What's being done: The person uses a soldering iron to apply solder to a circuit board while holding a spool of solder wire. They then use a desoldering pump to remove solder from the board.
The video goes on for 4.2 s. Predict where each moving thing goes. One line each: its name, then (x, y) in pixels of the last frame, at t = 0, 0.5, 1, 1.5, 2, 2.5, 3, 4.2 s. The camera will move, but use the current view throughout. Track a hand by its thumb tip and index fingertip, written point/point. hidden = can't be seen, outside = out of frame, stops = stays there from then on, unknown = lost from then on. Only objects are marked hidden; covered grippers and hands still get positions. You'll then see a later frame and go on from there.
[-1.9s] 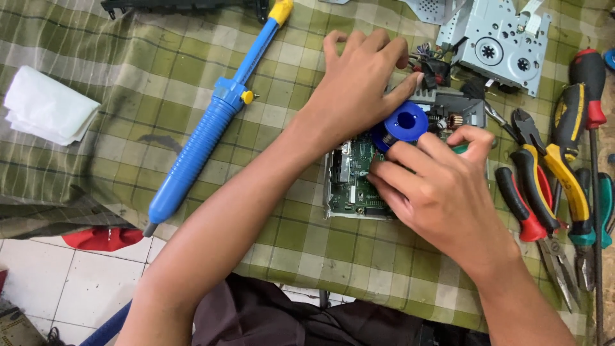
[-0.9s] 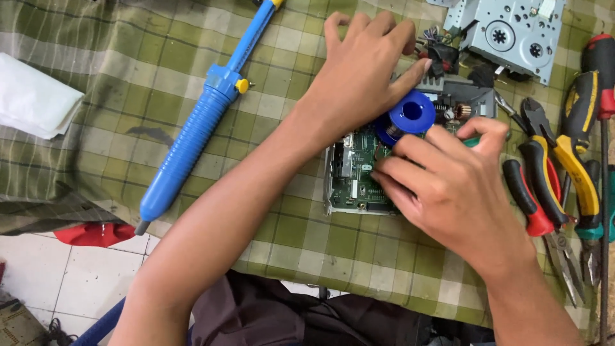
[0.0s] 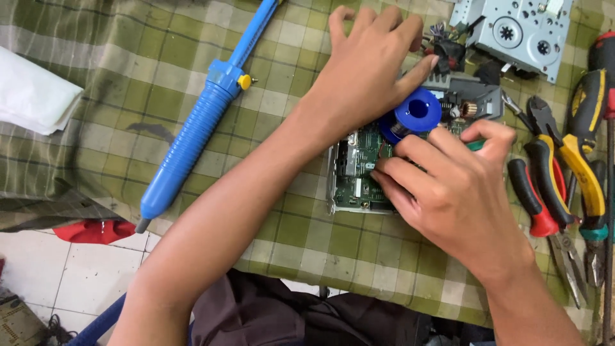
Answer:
left hand: (432, 61)/(409, 50) (429, 63)/(407, 39) (432, 60)/(411, 35) (431, 60)/(410, 38) (431, 62)/(411, 38) (430, 61)/(407, 39) (434, 62)/(411, 46) (435, 60)/(408, 53)
right hand: (383, 158)/(387, 171) (379, 138)/(384, 155) (375, 143)/(381, 166) (381, 140)/(385, 161) (375, 143)/(383, 153) (380, 140)/(384, 155) (380, 146)/(387, 160) (387, 143)/(394, 160)

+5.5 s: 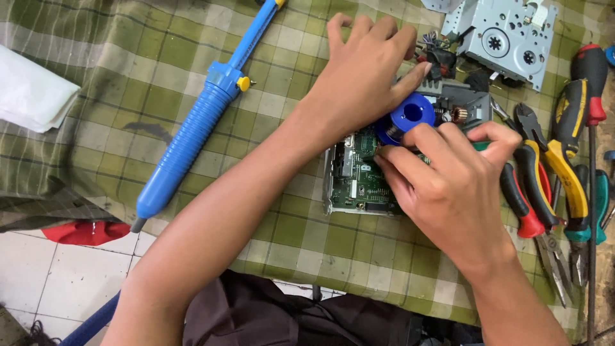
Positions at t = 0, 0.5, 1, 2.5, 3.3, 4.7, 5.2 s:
green-handled thin metal-tipped tool: (480, 146) (476, 148) (473, 147) (471, 147) (472, 148) (465, 151) (460, 153)
left hand: (425, 68)/(402, 50) (428, 67)/(406, 50) (428, 68)/(404, 55) (430, 67)/(405, 60) stops
right hand: (384, 139)/(388, 157) (378, 144)/(387, 163) (380, 141)/(386, 159) (385, 142)/(390, 166) (379, 161)/(387, 167) (373, 148)/(387, 161) (374, 151)/(385, 171)

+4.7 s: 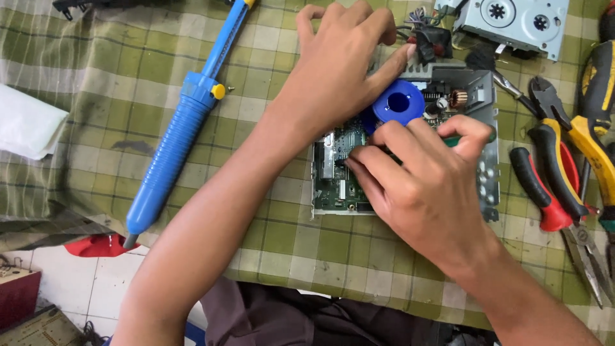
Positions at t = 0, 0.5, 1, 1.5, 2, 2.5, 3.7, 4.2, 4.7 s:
green-handled thin metal-tipped tool: (451, 141) (443, 145) (442, 147) (453, 143) (449, 140) (458, 135) (459, 142) (459, 136) (463, 132)
right hand: (351, 146)/(365, 160) (349, 150)/(362, 171) (348, 165)/(357, 177) (349, 156)/(358, 165) (347, 171)/(353, 165) (359, 153)/(365, 159) (361, 158)/(372, 173) (362, 153)/(370, 166) (362, 153)/(371, 159)

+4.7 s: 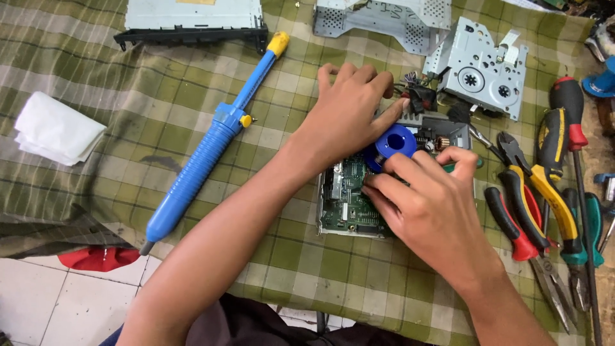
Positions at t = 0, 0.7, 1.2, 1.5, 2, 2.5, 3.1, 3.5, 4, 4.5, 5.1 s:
green-handled thin metal-tipped tool: (449, 168) (466, 165) (475, 166) (524, 149) (507, 153) (507, 153) (499, 152) (508, 149) (502, 150) (504, 151) (509, 155)
left hand: (405, 104)/(385, 91) (405, 104)/(382, 99) (402, 103)/(383, 94) (402, 102)/(384, 96) (403, 102)/(382, 98) (405, 103)/(383, 100) (406, 103)/(383, 99) (406, 103)/(382, 100) (404, 103)/(381, 99) (405, 103)/(381, 100) (408, 102)/(383, 104)
right hand: (368, 180)/(375, 186) (388, 190)/(393, 187) (393, 195)/(400, 198) (423, 172)/(433, 165) (418, 184)/(429, 175) (418, 184)/(426, 174) (414, 184)/(422, 173) (423, 184)/(430, 173) (418, 184)/(426, 176) (418, 185)/(428, 176) (423, 190)/(429, 176)

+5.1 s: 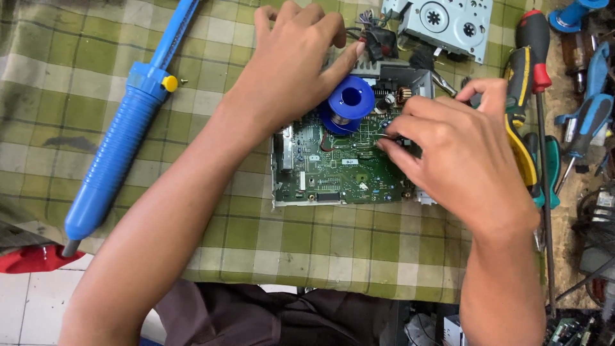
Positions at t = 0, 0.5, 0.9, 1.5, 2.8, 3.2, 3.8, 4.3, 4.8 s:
green-handled thin metal-tipped tool: (471, 103) (467, 104) (473, 104) (472, 106) (488, 103) (489, 101) (490, 100) (493, 103) (497, 101)
right hand: (381, 149)/(387, 133) (376, 150)/(389, 137) (382, 148)/(392, 137) (383, 151)/(393, 143) (393, 138)/(402, 131) (390, 141)/(402, 133) (393, 133)/(404, 126) (397, 140)/(405, 132) (398, 133)/(405, 127)

